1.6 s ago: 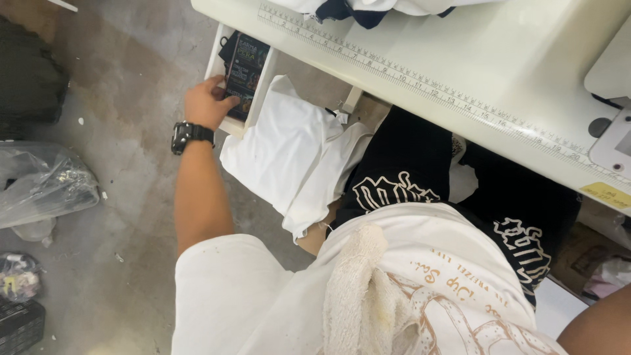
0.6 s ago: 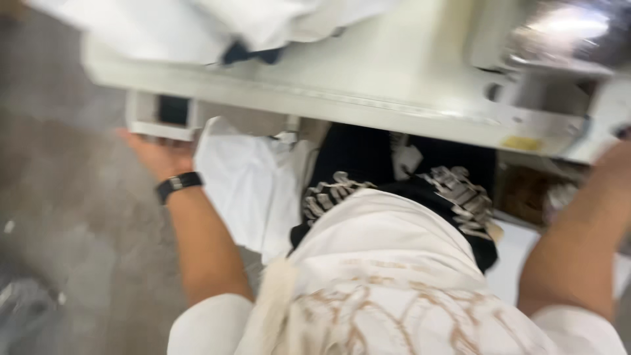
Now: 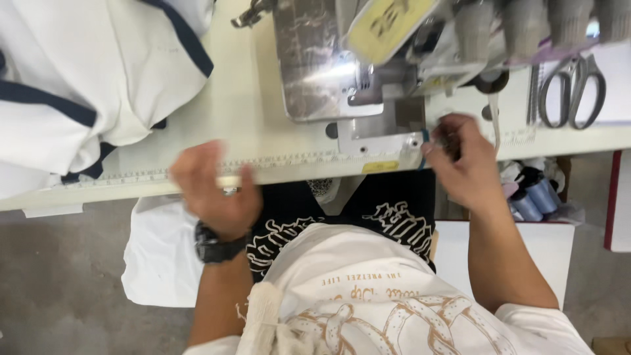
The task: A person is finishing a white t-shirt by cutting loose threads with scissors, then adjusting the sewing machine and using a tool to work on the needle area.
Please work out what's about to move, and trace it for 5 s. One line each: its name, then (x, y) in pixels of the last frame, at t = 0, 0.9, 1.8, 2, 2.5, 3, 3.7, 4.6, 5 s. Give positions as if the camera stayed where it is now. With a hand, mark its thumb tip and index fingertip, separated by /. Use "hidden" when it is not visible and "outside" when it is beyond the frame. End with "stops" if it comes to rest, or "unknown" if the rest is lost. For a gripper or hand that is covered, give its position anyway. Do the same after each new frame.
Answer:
thread snips: (446, 141) (429, 140) (375, 77) (368, 78) (372, 73) (360, 123) (380, 142) (421, 145) (387, 156)
left hand: (245, 169)/(220, 153) (367, 65)/(334, 65) (327, 89)/(319, 109) (320, 92)/(312, 111) (305, 96)/(306, 115) (254, 89)/(250, 98) (306, 116)/(305, 69) (367, 124)/(364, 129) (394, 122)/(387, 123)
right hand: (428, 152)/(443, 130) (397, 134)/(400, 119) (400, 89)/(372, 40) (386, 90)/(369, 48) (361, 69)/(359, 62) (350, 119)/(340, 113) (349, 146)/(346, 147) (419, 135)/(416, 128) (397, 141)/(373, 134)

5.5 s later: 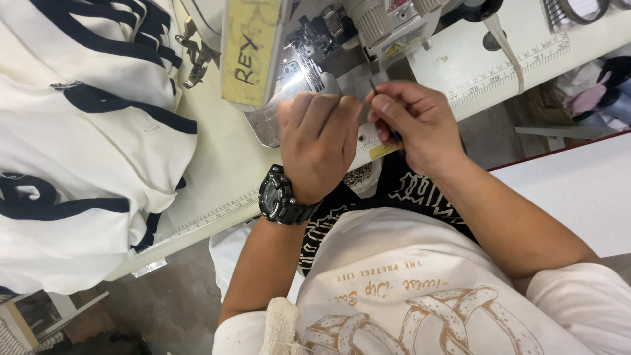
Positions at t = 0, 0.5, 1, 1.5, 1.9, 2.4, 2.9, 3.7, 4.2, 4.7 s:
thread snips: (388, 120) (450, 100) (476, 79) (482, 82) (482, 82) (480, 81) (476, 82) stops
left hand: (358, 109)/(355, 111) (299, 98)/(298, 110) (286, 109)/(298, 106) (290, 101)/(303, 97) (291, 97)/(303, 97) (295, 100)/(306, 91) (293, 96)/(306, 91) (287, 87)/(299, 98) (298, 86)/(303, 100) (282, 72)/(276, 54)
right hand: (381, 106)/(372, 104) (450, 83)/(443, 79) (482, 67)/(472, 66) (489, 70)/(473, 68) (491, 70)/(475, 69) (487, 70)/(473, 70) (481, 72)/(471, 70) (485, 69)/(474, 70) (483, 67)/(475, 71) (479, 67)/(467, 70)

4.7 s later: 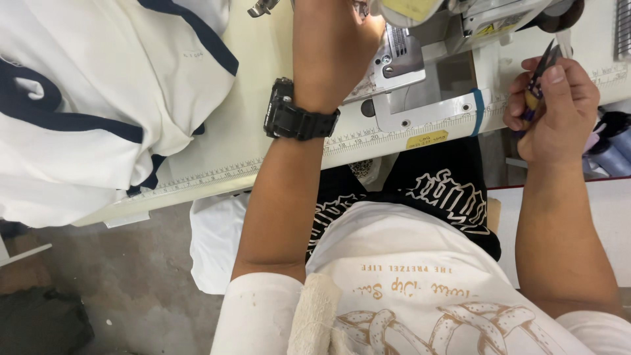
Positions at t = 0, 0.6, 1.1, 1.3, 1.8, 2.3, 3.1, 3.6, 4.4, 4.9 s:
thread snips: (535, 87) (530, 85) (531, 86) (531, 86) (530, 85) (496, 86) (485, 96) (496, 104) (442, 123) (470, 114)
left hand: (356, 26)/(363, 1) (362, 33)/(352, 19) (380, 22)/(361, 30) (338, 19)/(335, 46) (300, 32)/(289, 8) (401, 90)/(391, 94) (403, 120)/(387, 50) (426, 83)/(448, 80) (434, 95)/(439, 95) (426, 74)/(423, 79)
right hand: (553, 71)/(529, 75) (548, 69)/(526, 74) (548, 70)/(528, 74) (548, 70)/(527, 74) (546, 69)/(526, 75) (450, 83)/(451, 70) (445, 96)/(447, 93) (457, 100)/(456, 106) (447, 106)/(423, 103) (471, 87)/(458, 84)

